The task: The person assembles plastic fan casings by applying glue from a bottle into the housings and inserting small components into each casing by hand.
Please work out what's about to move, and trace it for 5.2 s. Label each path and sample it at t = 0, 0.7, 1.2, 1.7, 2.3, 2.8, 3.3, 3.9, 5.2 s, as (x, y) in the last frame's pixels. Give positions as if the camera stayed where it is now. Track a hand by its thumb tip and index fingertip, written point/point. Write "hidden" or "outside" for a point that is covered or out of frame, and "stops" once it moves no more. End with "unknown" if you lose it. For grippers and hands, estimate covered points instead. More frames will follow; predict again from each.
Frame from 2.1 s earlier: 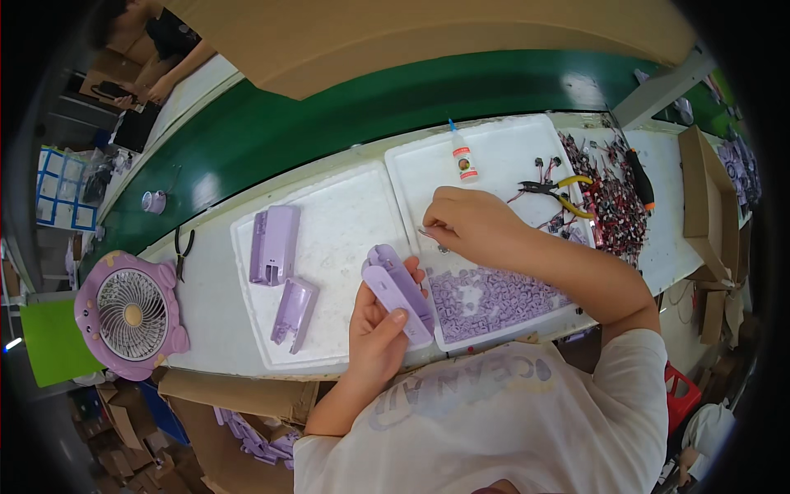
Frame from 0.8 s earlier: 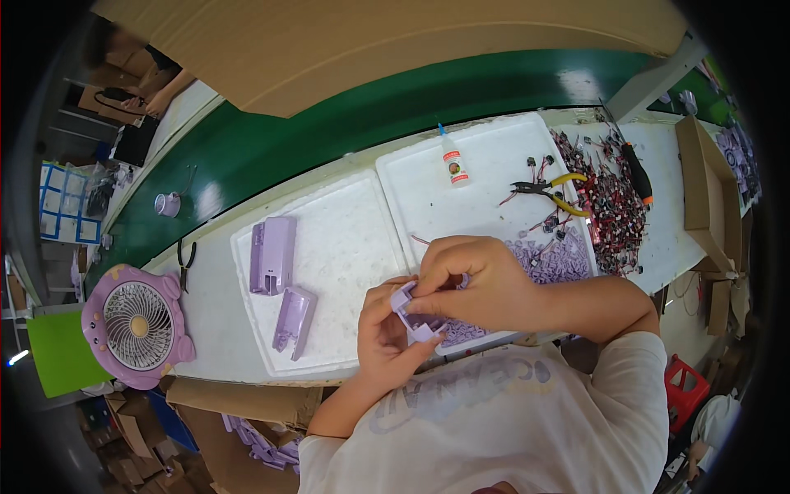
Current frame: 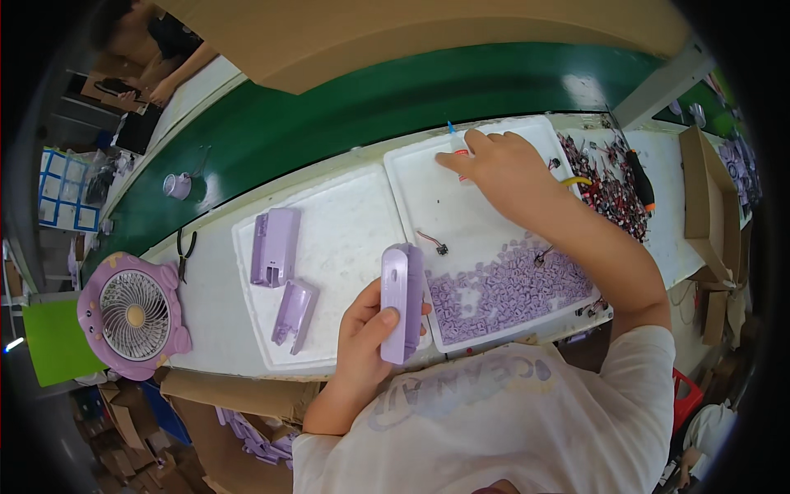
purple plastic fan casing: (401, 303) (402, 307) (397, 305) (370, 295) (381, 302) (399, 304) (400, 303) (409, 295) (391, 104)
glue bottle with blue nozzle: (459, 149) (495, 260) (497, 252) (478, 151) stops
small black component with red wires: (434, 243) (434, 243) (434, 243) (434, 243) (433, 240) (408, 273) (409, 270) (418, 269) hidden
left hand: (394, 310)/(406, 272) (401, 311)/(422, 275) (391, 313)/(415, 276) (349, 292)/(389, 277) (362, 292)/(408, 282) (387, 291)/(427, 280) (390, 289)/(430, 277) (401, 279)/(432, 272) (300, 324)/(264, 310)
right hand: (475, 172)/(457, 161) (455, 273)/(455, 264) (454, 256)/(451, 245) (466, 201)/(465, 188) (448, 245)/(451, 235) (429, 277)/(427, 268) (428, 271)/(428, 265) (434, 267)/(433, 262) (415, 128)/(418, 121)

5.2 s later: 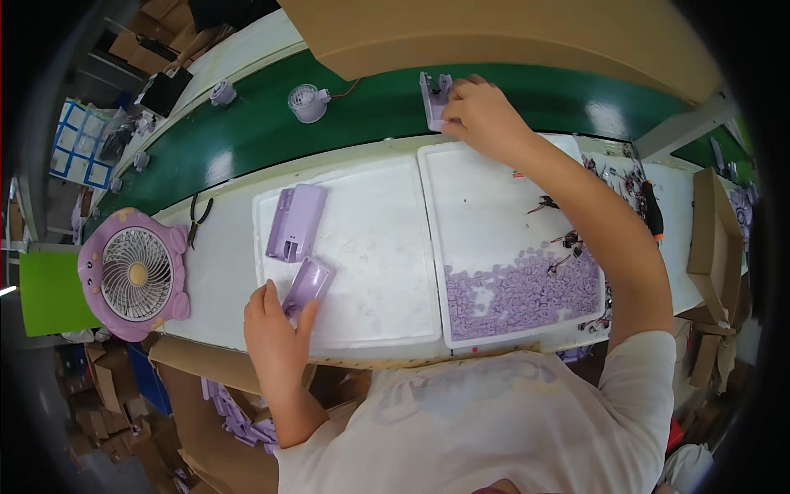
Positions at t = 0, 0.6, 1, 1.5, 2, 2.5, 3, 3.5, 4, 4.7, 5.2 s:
purple plastic fan casing: (437, 101) (630, 119) stops
purple plastic fan casing: (307, 290) (343, 301) (418, 271) (435, 269) (456, 283) (426, 276) (425, 296) (433, 307) (415, 259) (420, 262) (422, 264)
glue bottle with blue nozzle: (511, 158) (511, 158) (511, 158) (511, 158) (511, 158) (511, 158) (511, 158) (511, 158) (506, 149) (539, 253) (526, 256)
left hand: (310, 304)/(275, 285) (366, 328)/(364, 296) (394, 268)/(443, 278) (408, 269)/(453, 269) (430, 285)/(471, 283) (430, 293)/(451, 265) (454, 321)/(440, 274) (466, 325)/(434, 276) (416, 275)/(424, 261) (411, 281)/(428, 264) (414, 283)/(427, 261)
right hand: (449, 129)/(452, 123) (521, 249)/(524, 248) (504, 264)/(504, 255) (491, 284)/(475, 268) (499, 313)/(491, 303) (486, 278)/(483, 271) (473, 289)/(474, 284) (469, 279)/(480, 269) (518, 183)/(509, 172) (486, 274)/(481, 270) (471, 278)/(472, 274)

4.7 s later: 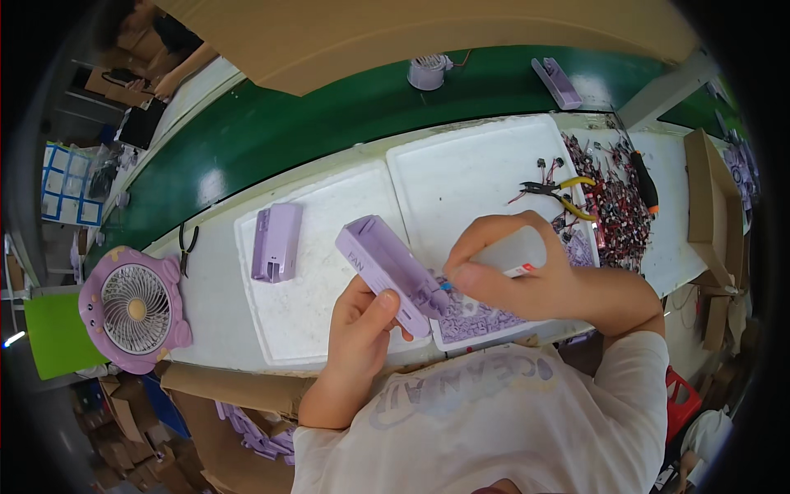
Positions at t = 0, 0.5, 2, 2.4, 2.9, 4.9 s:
purple plastic fan casing: (391, 274) (392, 277) (432, 303) (432, 297) (435, 308) (409, 308)
glue bottle with blue nozzle: (506, 259) (495, 261) (457, 149) (457, 149) (457, 149) (482, 275)
left hand: (385, 294)/(405, 272) (388, 296)/(403, 269) (426, 336)/(436, 275) (445, 341)/(433, 271) (453, 342)/(428, 284) (400, 331)/(418, 281)
right hand: (458, 282)/(454, 276) (444, 287)/(445, 281) (473, 278)/(467, 270) (460, 293)/(458, 278) (436, 304)/(444, 291) (458, 285)/(446, 265)

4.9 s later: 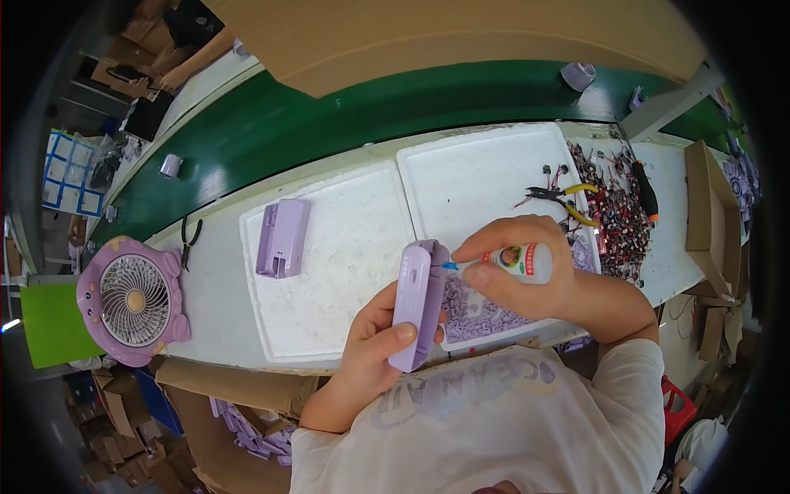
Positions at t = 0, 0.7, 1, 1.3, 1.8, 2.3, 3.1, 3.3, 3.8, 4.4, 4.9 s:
purple plastic fan casing: (418, 305) (423, 300) (420, 294) (417, 286) (424, 287) (426, 287) (434, 296) (435, 295) (434, 283) (441, 285) (424, 276)
glue bottle with blue nozzle: (510, 262) (489, 155) (474, 161) stops
small black component with red wires: (521, 203) (521, 203) (520, 201) (506, 201) (471, 258) (472, 283) (431, 264) (430, 263) (433, 253) (434, 253) (420, 248)
left hand: (410, 328)/(427, 279) (410, 318)/(428, 279) (407, 313)/(426, 276) (397, 300)/(428, 265) (406, 293)/(441, 257) (402, 290)/(445, 265) (408, 295)/(446, 277) (410, 294)/(444, 277) (407, 276)/(444, 265) (415, 278)/(451, 268) (401, 272)/(439, 257)
right hand: (471, 281)/(460, 262) (500, 157)/(482, 144) (533, 199)/(526, 195) (510, 202)/(511, 202) (477, 258)/(473, 253) (482, 290)/(481, 279) (444, 269)/(450, 263) (445, 272)/(447, 268) (448, 260)/(444, 247) (449, 258)/(446, 251) (448, 282)/(454, 265)

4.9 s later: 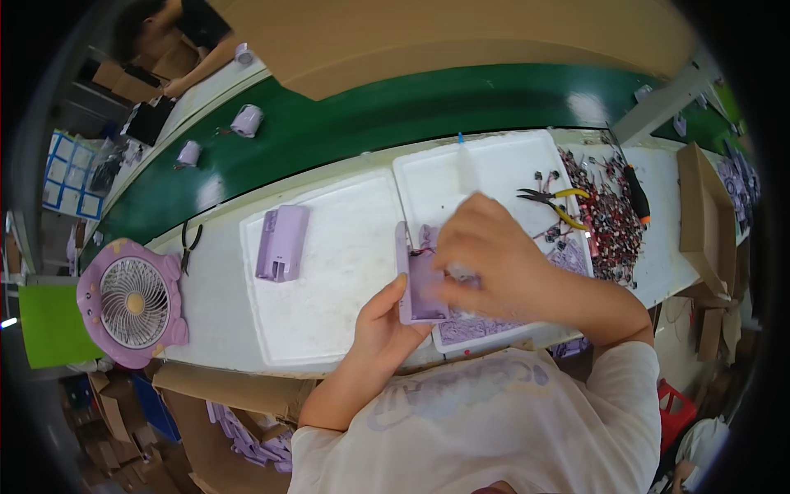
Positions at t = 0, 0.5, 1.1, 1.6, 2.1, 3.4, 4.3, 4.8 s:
purple plastic fan casing: (421, 275) (486, 97) (625, 106) stops
purple plastic fan casing: (267, 245) (271, 235) (249, 242) (279, 272) (394, 295) (439, 309) (409, 296) (418, 303)
purple plastic fan casing: (289, 241) (289, 241) (279, 228) (285, 222) stops
glue bottle with blue nozzle: (467, 169) (467, 169) (467, 169) (467, 169) (467, 169) (467, 169) (469, 158) (511, 266)
left hand: (399, 275)/(436, 261) (269, 245)/(255, 232) (242, 250)/(231, 244) (267, 263)/(281, 241) (357, 280)/(390, 255) (456, 342)/(425, 283) (407, 298)/(412, 262) (404, 308)/(424, 271)
right hand: (444, 284)/(450, 268) (492, 128)/(497, 121) (521, 205)/(524, 199) (484, 283)/(481, 279) (486, 286)/(480, 283) (440, 306)/(452, 290) (485, 186)/(466, 173) (467, 283)/(469, 265)

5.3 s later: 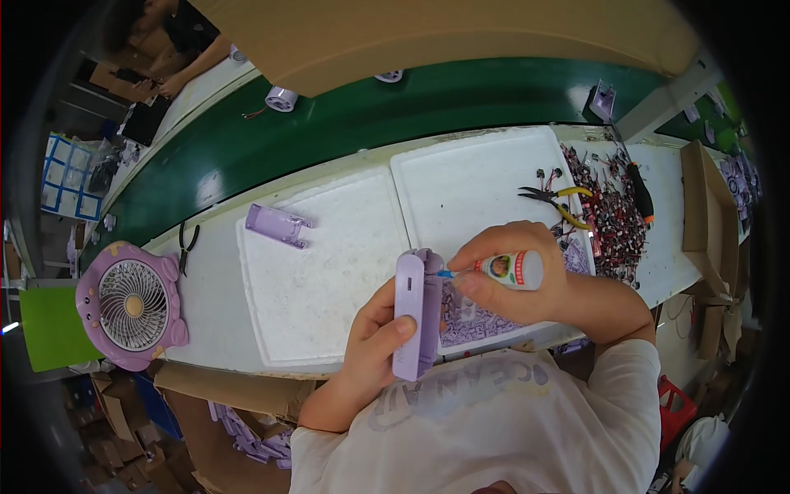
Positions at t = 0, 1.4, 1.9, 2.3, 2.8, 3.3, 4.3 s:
purple plastic fan casing: (417, 314) (383, 290) (395, 291) (390, 295) (390, 305) (416, 339) (399, 276)
glue bottle with blue nozzle: (504, 269) (482, 159) stops
left hand: (406, 316)/(426, 281) (382, 303)/(405, 263) (387, 308)/(429, 272) (372, 307)/(427, 278) (401, 332)/(430, 284) (453, 342)/(437, 286) (385, 286)/(403, 261)
right hand: (460, 291)/(455, 271) (491, 277)/(484, 271) (452, 281)/(452, 276) (464, 283)/(443, 273) (477, 295)/(468, 286) (457, 307)/(458, 302) (500, 172)/(483, 157)

